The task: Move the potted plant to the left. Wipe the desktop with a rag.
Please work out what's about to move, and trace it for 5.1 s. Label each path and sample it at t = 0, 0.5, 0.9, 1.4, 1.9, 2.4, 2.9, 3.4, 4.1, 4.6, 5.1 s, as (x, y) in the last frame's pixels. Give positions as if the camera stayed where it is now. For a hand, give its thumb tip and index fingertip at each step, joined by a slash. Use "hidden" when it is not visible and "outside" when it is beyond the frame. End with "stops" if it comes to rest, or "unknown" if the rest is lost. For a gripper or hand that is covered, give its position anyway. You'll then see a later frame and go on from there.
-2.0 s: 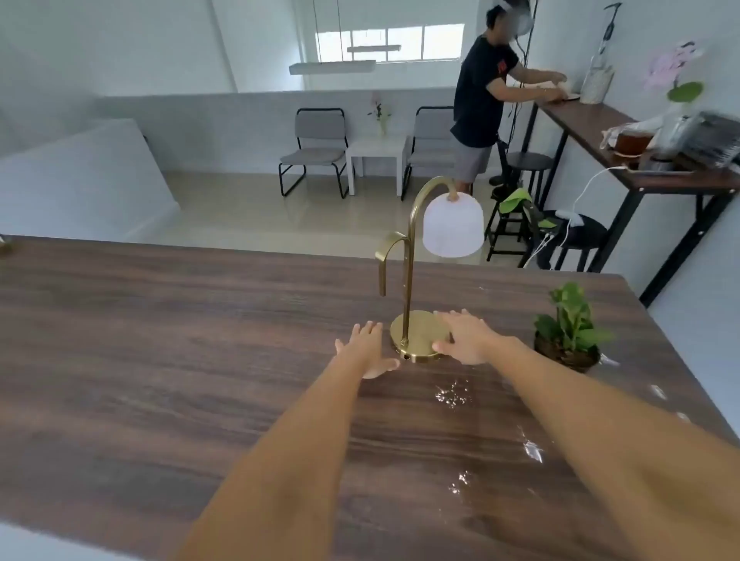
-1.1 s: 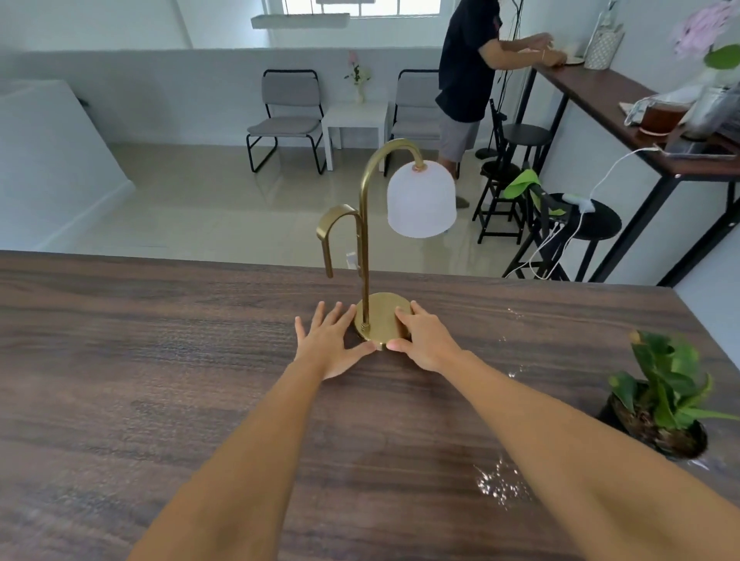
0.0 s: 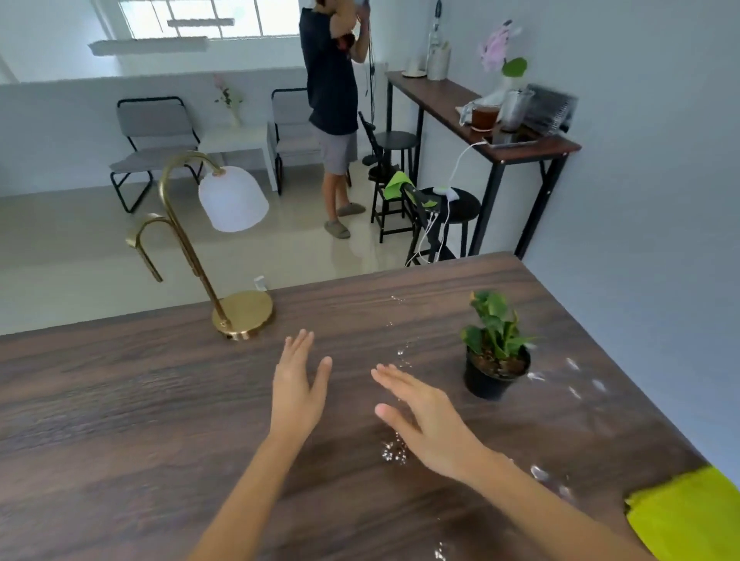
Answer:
small green plant in black pot: (495, 352) (495, 354) (358, 328) (236, 331) stops
yellow rag: (690, 518) (690, 518) (690, 518) (690, 518) (690, 518) outside (477, 474) (560, 510) (679, 487) outside outside
left hand: (328, 359)/(312, 333) (485, 383)/(469, 352) (344, 360)/(329, 334) (218, 359)/(207, 339) (247, 441)/(217, 413) outside outside outside outside outside outside
right hand: (376, 404)/(371, 369) (527, 373)/(523, 348) (385, 346)/(381, 321) (262, 343)/(264, 322) (360, 378)/(351, 362) outside/(665, 511) (410, 477)/(415, 423) (494, 500)/(488, 437) (618, 447)/(625, 416) outside outside/(359, 538)

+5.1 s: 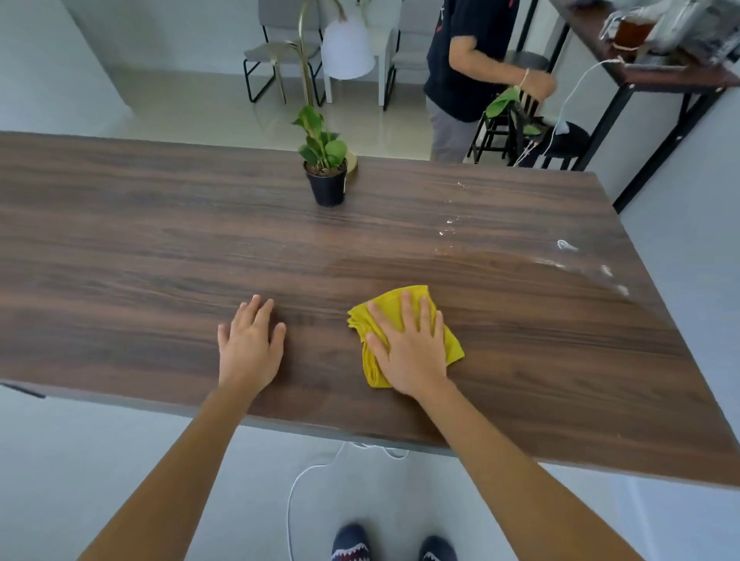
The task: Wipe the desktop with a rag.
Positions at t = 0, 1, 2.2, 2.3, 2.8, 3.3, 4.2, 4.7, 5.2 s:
yellow rag: (402, 335) (474, 354) (546, 231) (547, 257) (528, 195) (573, 190) (618, 246) (458, 202) (460, 168)
left hand: (279, 323)/(268, 301) (254, 314)/(245, 291) (413, 257)/(383, 237) (414, 258)/(383, 238) (414, 254)/(384, 234) (418, 251)/(385, 234) (419, 252)/(386, 236) (412, 249)/(385, 233) (342, 246)/(315, 230)
right hand: (371, 336)/(375, 310) (458, 355)/(461, 327) (508, 234)/(519, 218) (513, 265)/(511, 249) (492, 199)/(505, 185) (542, 188)/(556, 177) (588, 252)/(599, 243) (427, 217)/(425, 199) (435, 168)/(446, 157)

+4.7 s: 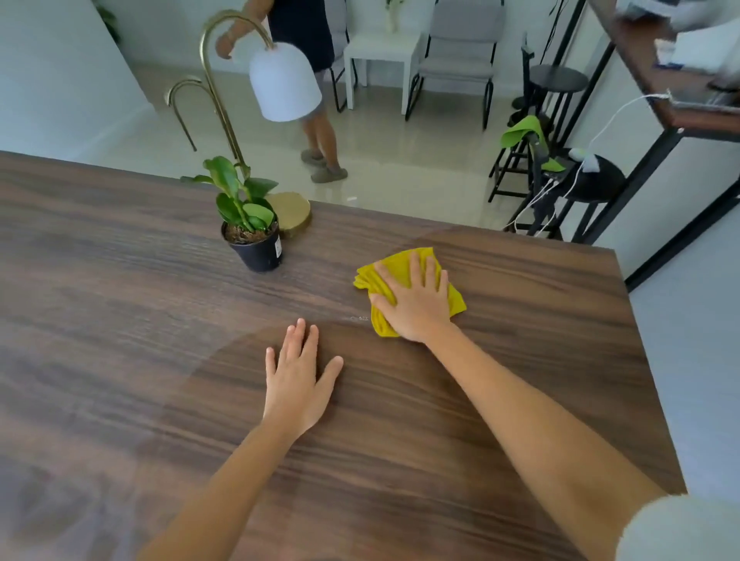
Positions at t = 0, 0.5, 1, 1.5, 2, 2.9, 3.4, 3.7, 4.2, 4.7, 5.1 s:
yellow rag: (408, 291) (427, 236) (367, 354) (299, 311) (448, 316) (136, 449) (272, 399) outside outside outside outside
left hand: (337, 353)/(311, 322) (245, 340)/(222, 310) (242, 341)/(219, 312) (235, 342)/(217, 313) (171, 365)/(177, 334) (55, 454)/(54, 417) (46, 459)/(51, 420) (40, 463)/(49, 424) outside/(240, 495) outside/(259, 506) (262, 526)/(264, 452)
right hand: (375, 298)/(381, 269) (402, 226)/(422, 211) (355, 374)/(342, 341) (281, 319)/(283, 292) (414, 296)/(443, 275) (128, 450)/(146, 403) (257, 371)/(293, 335) outside/(155, 524) (430, 490)/(482, 446) outside (461, 550)/(498, 476)

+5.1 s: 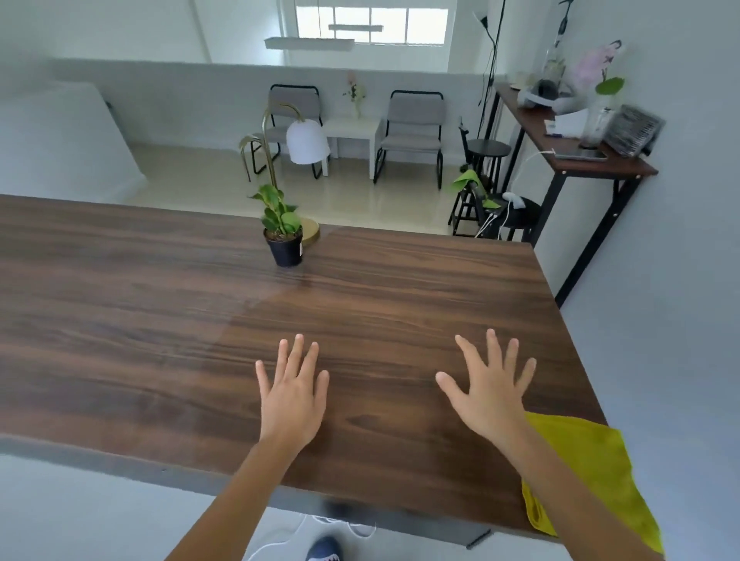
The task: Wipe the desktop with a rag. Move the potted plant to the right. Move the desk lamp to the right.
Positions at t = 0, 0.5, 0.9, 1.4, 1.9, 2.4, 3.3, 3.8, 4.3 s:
brass desk lamp with white shade: (271, 169) (271, 169) (271, 169) (271, 169) (271, 169) (271, 169) (265, 171) (263, 169) (344, 170)
small green plant in black pot: (281, 229) (281, 229) (293, 232) (456, 217) (520, 235) (533, 247) stops
left hand: (323, 371)/(314, 346) (262, 243)/(252, 237) (276, 235)/(272, 223) (439, 217)/(439, 204) (506, 228)/(504, 218) (412, 214)/(403, 213) (291, 244)/(275, 234) (288, 249)/(269, 236) (350, 257)/(339, 234)
right hand: (440, 371)/(457, 335) (300, 243)/(309, 236) (305, 236)/(308, 225) (469, 219)/(473, 211) (537, 235)/(534, 225) (466, 205)/(472, 192) (301, 228)/(307, 222) (297, 237)/(302, 230) (363, 242)/(372, 236)

